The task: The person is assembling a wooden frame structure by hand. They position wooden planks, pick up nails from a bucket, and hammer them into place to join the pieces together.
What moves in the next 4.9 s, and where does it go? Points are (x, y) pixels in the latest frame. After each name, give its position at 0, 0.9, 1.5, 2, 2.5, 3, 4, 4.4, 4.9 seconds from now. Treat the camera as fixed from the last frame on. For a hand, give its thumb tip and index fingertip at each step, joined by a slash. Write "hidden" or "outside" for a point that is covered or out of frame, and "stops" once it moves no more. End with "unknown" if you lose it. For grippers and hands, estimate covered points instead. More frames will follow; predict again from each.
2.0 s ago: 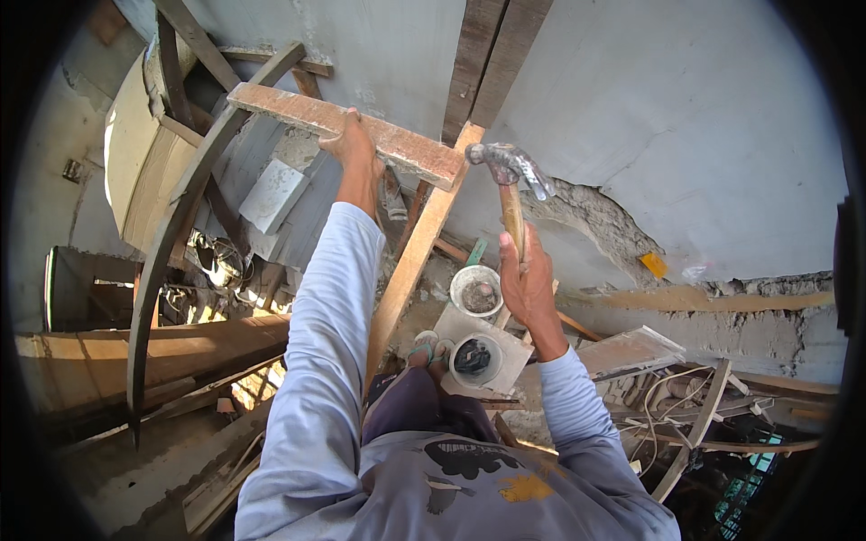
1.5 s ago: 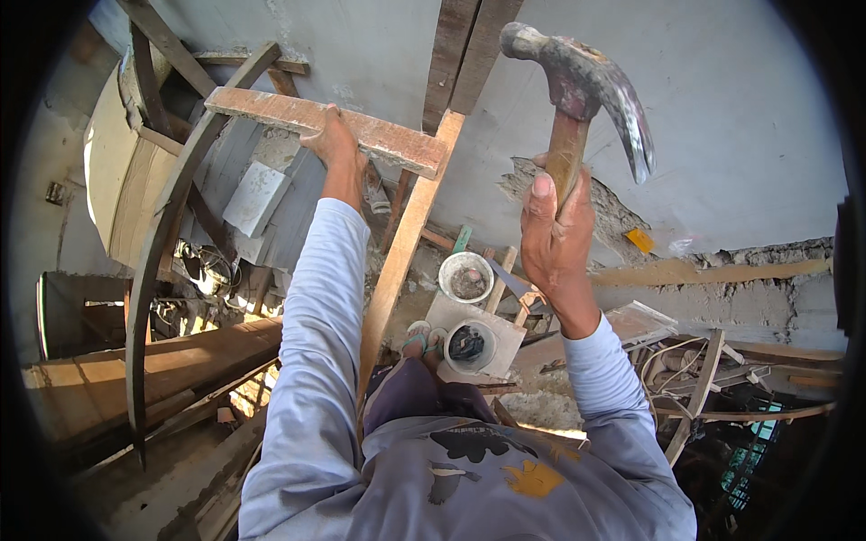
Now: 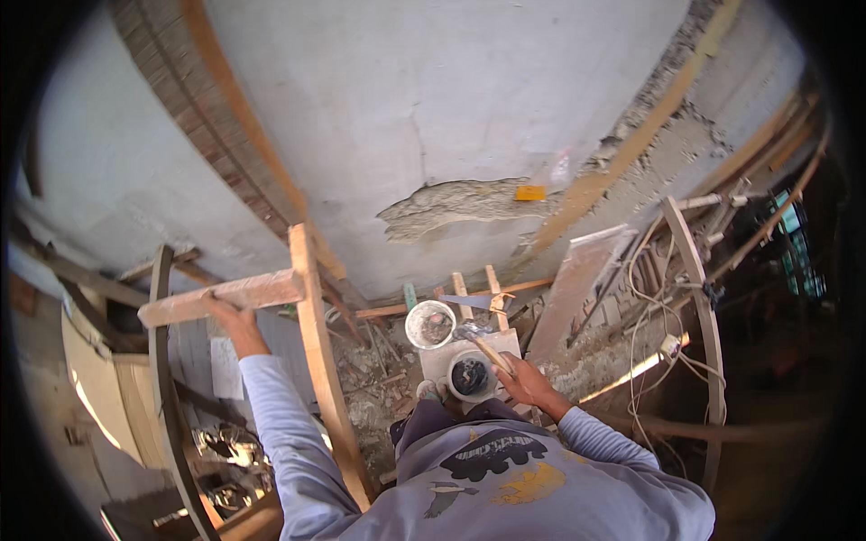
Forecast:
claw hammer with wooden handle: (490, 352) (414, 329) (440, 346) (412, 379) (429, 360) (467, 316) (491, 360) (478, 375) (454, 372)
short reddish wooden plank: (223, 298) (224, 313) (255, 268) (385, 278) (422, 337) (437, 323) (427, 330) (424, 342) (428, 348)
left hand: (209, 287)/(220, 282) (215, 312)/(217, 300) (288, 300)/(268, 279) (389, 318)/(361, 274) (407, 318)/(426, 321) (412, 312)/(423, 289) (392, 287)/(398, 294) (403, 322)/(407, 321) (415, 335)/(418, 337)
right hand: (494, 367)/(497, 362) (424, 359)/(422, 338) (466, 365)/(468, 346) (432, 376)/(410, 356) (437, 376)/(424, 346) (450, 334)/(449, 309) (488, 374)/(495, 363) (482, 391)/(487, 382) (462, 386)/(463, 377)

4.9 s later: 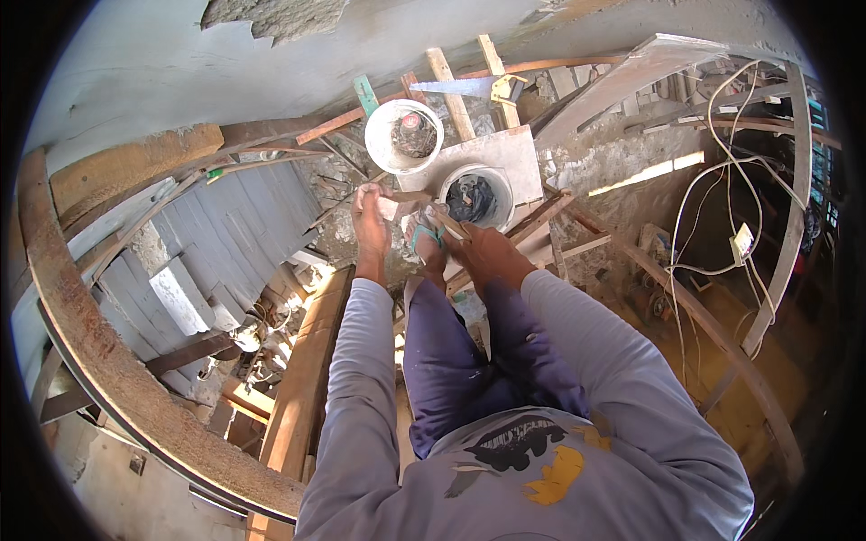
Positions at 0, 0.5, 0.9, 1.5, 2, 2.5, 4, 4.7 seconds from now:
claw hammer with wooden handle: (448, 225) (431, 226) (432, 226) (437, 228) (457, 228) (439, 217) (523, 340) (554, 362)
short reddish wooden plank: (399, 206) (392, 195) (391, 193) (398, 192) (408, 193) (392, 195) (431, 289) (441, 300)
left hand: (372, 188)/(378, 189) (361, 179)/(370, 182) (345, 173)/(372, 184) (357, 165)/(379, 185) (379, 165)/(396, 184) (349, 180)/(363, 194) (413, 279)/(438, 272) (425, 279)/(436, 293)
right hand: (463, 247)/(463, 229) (447, 246)/(448, 224) (448, 250)/(452, 229) (453, 246)/(455, 231) (475, 248)/(478, 233) (454, 234)/(456, 221) (510, 385)/(497, 357) (544, 409)/(535, 354)

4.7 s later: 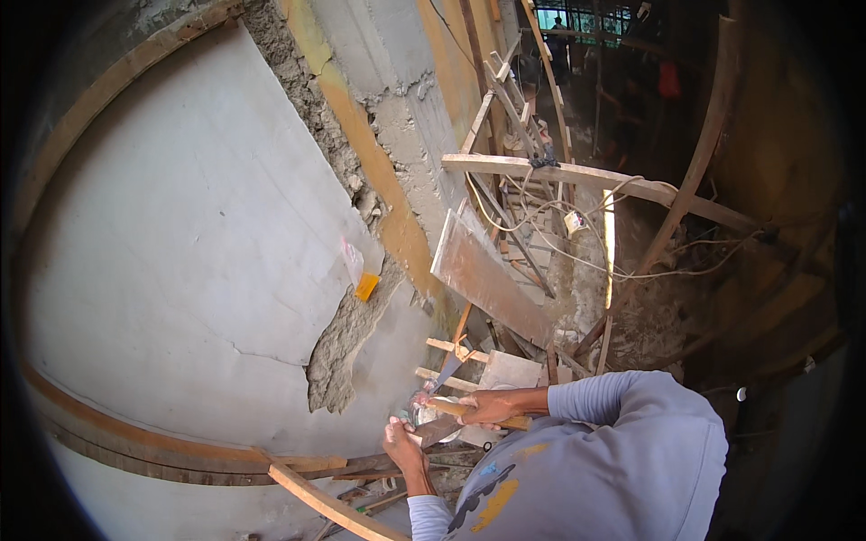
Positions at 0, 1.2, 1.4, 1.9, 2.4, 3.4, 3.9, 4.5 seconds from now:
claw hammer with wooden handle: (448, 407) (466, 385) (473, 377) (472, 346) (387, 398) (456, 371) (472, 372) (469, 380)
short reddish wooden plank: (432, 431) (444, 417) (447, 405) (457, 377) (312, 360) outside (295, 540) outside
metal nail: hidden (423, 436) (439, 437) (453, 464) hidden hidden outside hidden
left hand: (394, 417)/(408, 422) (399, 425)/(418, 433) (426, 425)/(441, 433) (451, 461)/(460, 468) (342, 461)/(336, 435) outside outside (275, 520)/(281, 523)
right hand: (459, 420)/(459, 414) (454, 396)/(457, 400) (457, 390)/(455, 394) (459, 365)/(455, 357) (388, 426)/(375, 397) (458, 393)/(448, 370) (473, 396)/(470, 384) (475, 402)/(470, 387)

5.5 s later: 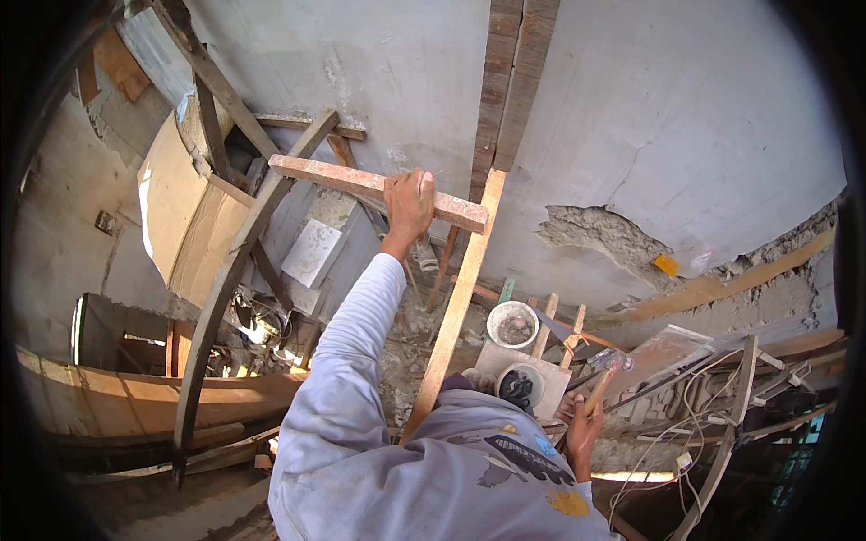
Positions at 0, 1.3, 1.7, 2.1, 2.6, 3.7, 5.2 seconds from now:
claw hammer with wooden handle: (599, 387) (590, 373) (580, 376) (576, 375) (576, 381) (572, 372) (573, 338)
short reddish wooden plank: (377, 188) (388, 164) (397, 180) stops
left hand: (430, 175)/(425, 182) (443, 155)/(440, 162) (375, 183)/(357, 183) (402, 169)/(395, 162) (392, 173)/(385, 165) (345, 173)/(338, 176) (492, 209)/(493, 201)
right hand: (581, 396)/(589, 385) (572, 386)/(577, 376) (563, 389)/(568, 379) (558, 388)/(567, 378) (560, 396)/(568, 385) (557, 389)/(565, 379) (554, 353)/(556, 335)

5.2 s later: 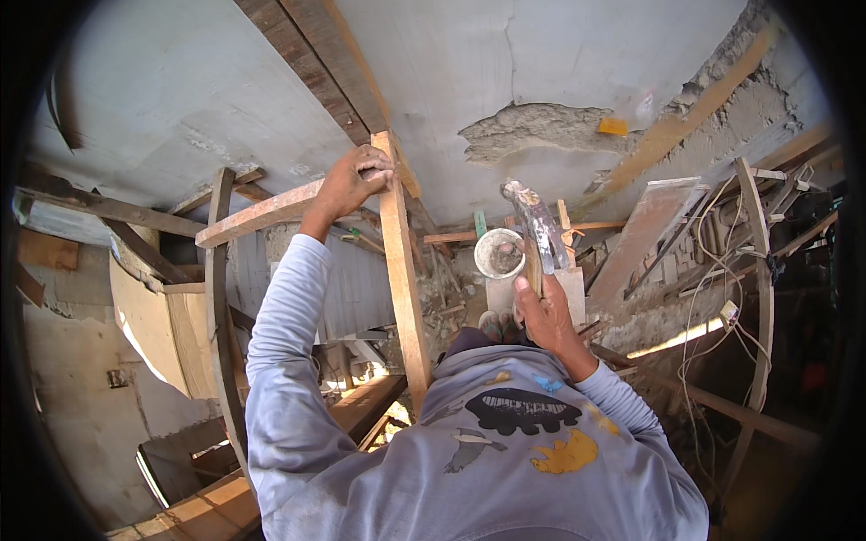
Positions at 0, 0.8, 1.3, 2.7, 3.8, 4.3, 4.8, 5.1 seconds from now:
claw hammer with wooden handle: (533, 257) (480, 242) (479, 222) (432, 237) (445, 229) (501, 237) (512, 216) (426, 167)
metal nail: (377, 168) (375, 169) (369, 165) (386, 256) (384, 255) (471, 263) (470, 250) (414, 277)
left hand: (389, 174)/(387, 166) (385, 167)/(385, 162) (378, 167)/(378, 159) (393, 250)/(389, 253) (392, 247)/(389, 251) (472, 270)/(470, 265) (462, 252)/(466, 247) (425, 270)/(419, 263)
right hand: (519, 283)/(516, 261) (478, 269)/(475, 249) (476, 250)/(474, 236) (447, 259)/(445, 235) (458, 252)/(463, 240) (488, 261)/(485, 243) (493, 242)/(491, 238) (421, 192)/(419, 179)

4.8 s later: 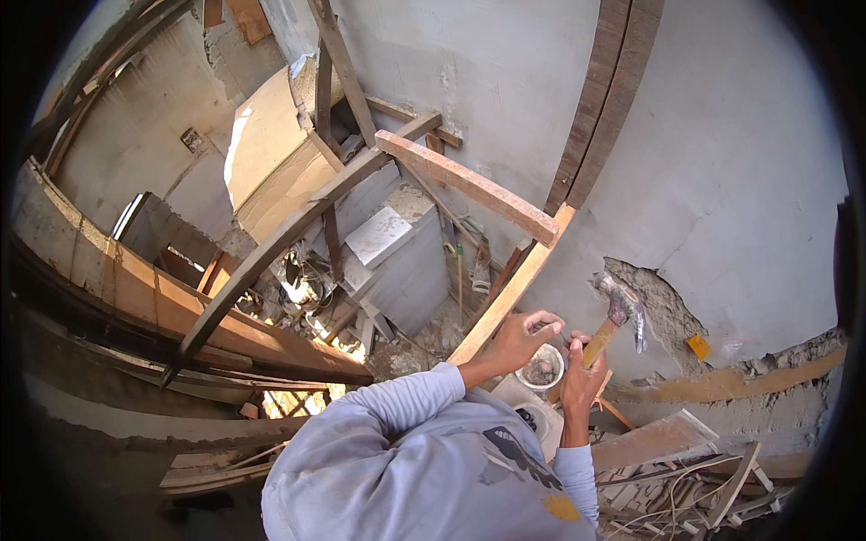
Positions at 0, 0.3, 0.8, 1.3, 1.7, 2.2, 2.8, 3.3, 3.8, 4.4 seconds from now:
claw hammer with wooden handle: (602, 338) (582, 257) (552, 231) (508, 217) (532, 217) (559, 241) (575, 359) (573, 394) (560, 399) (568, 389)
short reddish wooden plank: (471, 184) (471, 184) (471, 184) (471, 184) (497, 202) (491, 201) (495, 201) (490, 198) (489, 195) (470, 182)
metal nail: (562, 333) (508, 315) (499, 313) hidden hidden hidden hidden hidden hidden (544, 219)
left hand: (559, 328)/(559, 329) (520, 317)/(519, 310) (511, 315)/(508, 311) (475, 291)/(470, 296) (524, 168)/(519, 168) (537, 199)/(533, 204) (546, 217)/(545, 215) (547, 218)/(545, 216) (550, 223)/(545, 221) (553, 228)/(547, 227)
right hand: (576, 343)/(576, 339) (565, 269)/(570, 260) (542, 242)/(548, 236) (506, 237)/(517, 218) (520, 232)/(537, 217) (549, 251)/(560, 244) (559, 373)/(558, 363) (553, 409)/(548, 405) (536, 417)/(539, 408) (546, 414)/(554, 407)

